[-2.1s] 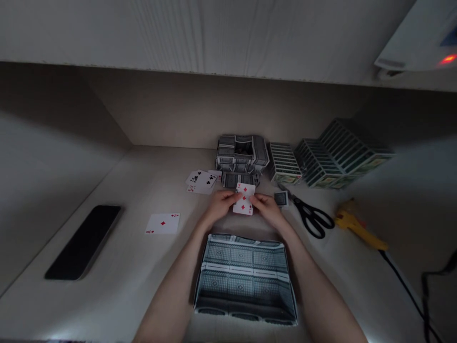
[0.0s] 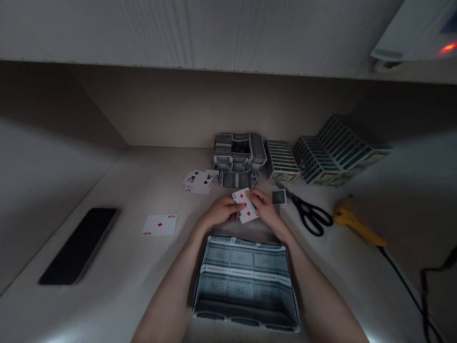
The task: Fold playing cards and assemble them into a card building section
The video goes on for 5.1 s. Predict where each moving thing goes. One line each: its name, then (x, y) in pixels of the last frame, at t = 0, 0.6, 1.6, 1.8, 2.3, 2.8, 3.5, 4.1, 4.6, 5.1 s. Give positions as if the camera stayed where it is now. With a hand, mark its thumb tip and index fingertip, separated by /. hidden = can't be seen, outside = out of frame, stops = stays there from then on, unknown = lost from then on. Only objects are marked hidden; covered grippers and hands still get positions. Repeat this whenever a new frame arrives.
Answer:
three of diamonds card with folded patterned edges: (245, 205) (240, 195) (233, 202) (232, 203) (232, 202) (235, 195) (237, 198) (242, 200) (234, 197) (212, 185)
left hand: (247, 207)/(239, 218) (240, 196)/(237, 206) (240, 190)/(234, 197) (241, 191)/(235, 197) (241, 192)/(234, 199) (236, 188)/(236, 188) (236, 194)/(237, 192) (237, 192)/(239, 190) (228, 189)/(229, 186) (205, 180)/(203, 177)
right hand: (247, 194)/(252, 203) (249, 195)/(245, 199) (244, 202)/(236, 208) (243, 204)/(237, 208) (237, 205)/(236, 210) (241, 198)/(240, 199) (244, 196)/(248, 201) (247, 193)/(247, 192) (251, 191)/(250, 191) (248, 194)/(248, 181)

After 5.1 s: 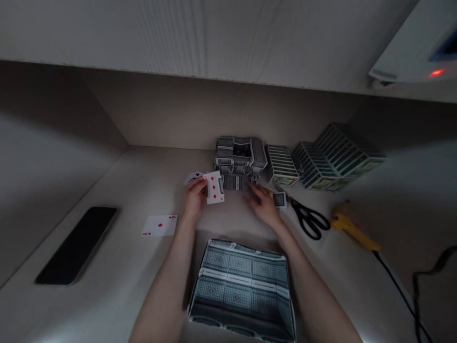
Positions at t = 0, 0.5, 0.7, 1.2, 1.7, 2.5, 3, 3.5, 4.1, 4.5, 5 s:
three of diamonds card with folded patterned edges: (214, 188) (203, 182) (208, 184) (213, 187) (204, 183) (185, 181) (185, 180) (187, 180) (187, 182) (240, 227) (226, 223)
open tray made of playing cards: (243, 289) (243, 289) (243, 289) (243, 289) (239, 286) (235, 194) stops
flat panel of interlocked cards: (239, 182) (258, 186) (253, 223) (244, 285) (241, 282) (235, 197) stops
small square card piece: (280, 199) (280, 199) (280, 199) (280, 199) (280, 199) (277, 200) (276, 200) (247, 182) (241, 183) stops
left hand: (207, 182)/(205, 179) (198, 180)/(197, 177) (202, 180)/(202, 178) (207, 181)/(205, 179) (197, 179)/(196, 177) (182, 178)/(185, 175) (183, 177)/(186, 174) (185, 177)/(187, 174) (185, 178)/(187, 177) (239, 212)/(238, 217) (221, 213)/(220, 218)
right hand: (248, 197)/(248, 185) (276, 185)/(275, 177) (277, 211)/(274, 201) (283, 285)/(283, 257) (268, 245)/(261, 238) (263, 177)/(263, 174) (276, 196)/(283, 203) (252, 184)/(251, 191) (232, 219)/(225, 217) (250, 204)/(242, 218) (235, 224)/(236, 230)

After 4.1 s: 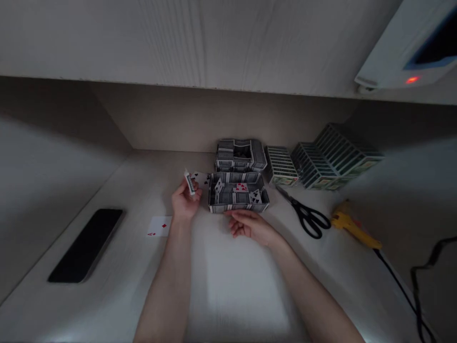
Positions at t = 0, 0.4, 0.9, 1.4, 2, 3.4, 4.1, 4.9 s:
three of diamonds card with folded patterned edges: (190, 184) (242, 227) (228, 223) (233, 225) (230, 228) (230, 232) (225, 244) (225, 243)
left hand: (187, 180)/(189, 179) (240, 212)/(239, 216) (223, 214)/(222, 219) (228, 217)/(230, 216) (226, 219)/(227, 217) (223, 221)/(226, 221) (224, 225)/(226, 228) (227, 226)/(228, 227)
right hand: (233, 219)/(226, 217) (250, 204)/(243, 218) (237, 223)/(237, 230) (239, 219)/(238, 216) (238, 220)/(235, 217) (238, 223)/(240, 221) (232, 223)/(232, 240) (234, 228)/(240, 245)

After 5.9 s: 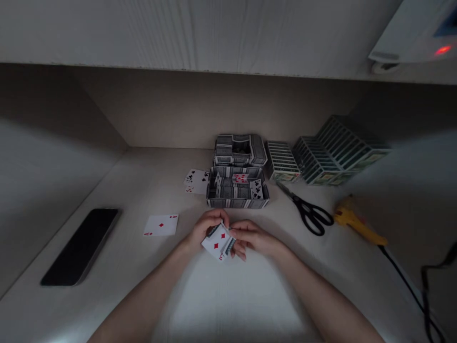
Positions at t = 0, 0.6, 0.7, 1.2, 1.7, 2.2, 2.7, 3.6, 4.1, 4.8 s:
three of diamonds card with folded patterned edges: (219, 242) (227, 229) (226, 230) (228, 236) (226, 237) (227, 237) (225, 237) (224, 239) (226, 216) (228, 220)
left hand: (223, 223)/(226, 228) (229, 214)/(226, 224) (228, 214)/(225, 224) (230, 218)/(226, 228) (229, 218)/(226, 227) (232, 216)/(227, 226) (231, 214)/(226, 226) (231, 216)/(225, 229) (228, 213)/(223, 217) (232, 219)/(229, 219)
right hand: (231, 233)/(231, 243) (232, 218)/(234, 230) (232, 220)/(235, 232) (232, 221)/(233, 234) (231, 223)/(233, 238) (231, 222)/(231, 234) (229, 224)/(233, 239) (227, 228)/(230, 237) (236, 215)/(234, 223) (234, 216)/(235, 216)

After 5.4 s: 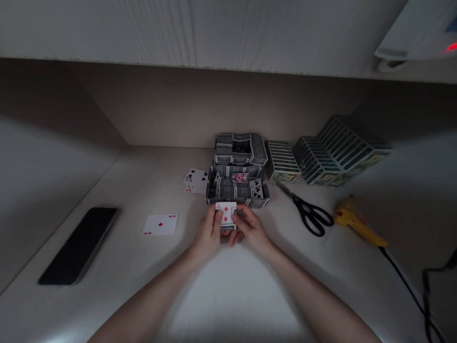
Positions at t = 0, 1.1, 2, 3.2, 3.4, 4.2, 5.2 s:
three of diamonds card with folded patterned edges: (226, 215) (225, 226) (225, 228) (228, 227) (226, 227) (223, 232) (229, 233)
left hand: (222, 213)/(226, 212) (221, 216)/(223, 216) (223, 215)/(223, 216) (227, 213)/(227, 215) (225, 211)/(229, 215) (229, 215)/(228, 222) (229, 220)/(230, 224)
right hand: (233, 215)/(231, 211) (234, 218)/(233, 218) (234, 222)/(235, 221) (233, 216)/(220, 224) (232, 216)/(219, 221) (226, 224)/(221, 233) (229, 220)/(219, 230)

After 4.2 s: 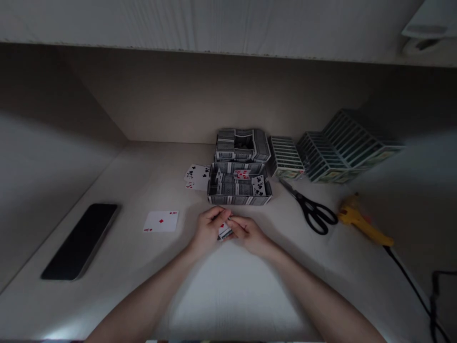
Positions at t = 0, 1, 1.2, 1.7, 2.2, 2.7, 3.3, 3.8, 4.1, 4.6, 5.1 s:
three of diamonds card with folded patterned edges: (224, 230) (230, 231) (230, 231) (227, 225) (226, 227) (229, 220) (227, 224) (229, 231) (229, 223) (228, 227) (230, 222)
left hand: (231, 213)/(229, 220) (230, 218)/(231, 222) (230, 216)/(231, 222) (225, 211)/(225, 218) (227, 212)/(224, 220) (223, 208)/(223, 217) (230, 210)/(229, 218) (229, 218)/(228, 224) (228, 215)/(228, 222) (233, 215)/(231, 221) (228, 211)/(229, 217)
right hand: (228, 222)/(223, 231) (230, 218)/(220, 228) (230, 220)/(221, 228) (231, 216)/(229, 226) (229, 218)/(225, 226) (237, 209)/(232, 220) (234, 216)/(230, 225) (233, 221)/(233, 233) (235, 218)/(233, 229) (233, 219)/(234, 233) (237, 217)/(236, 227)

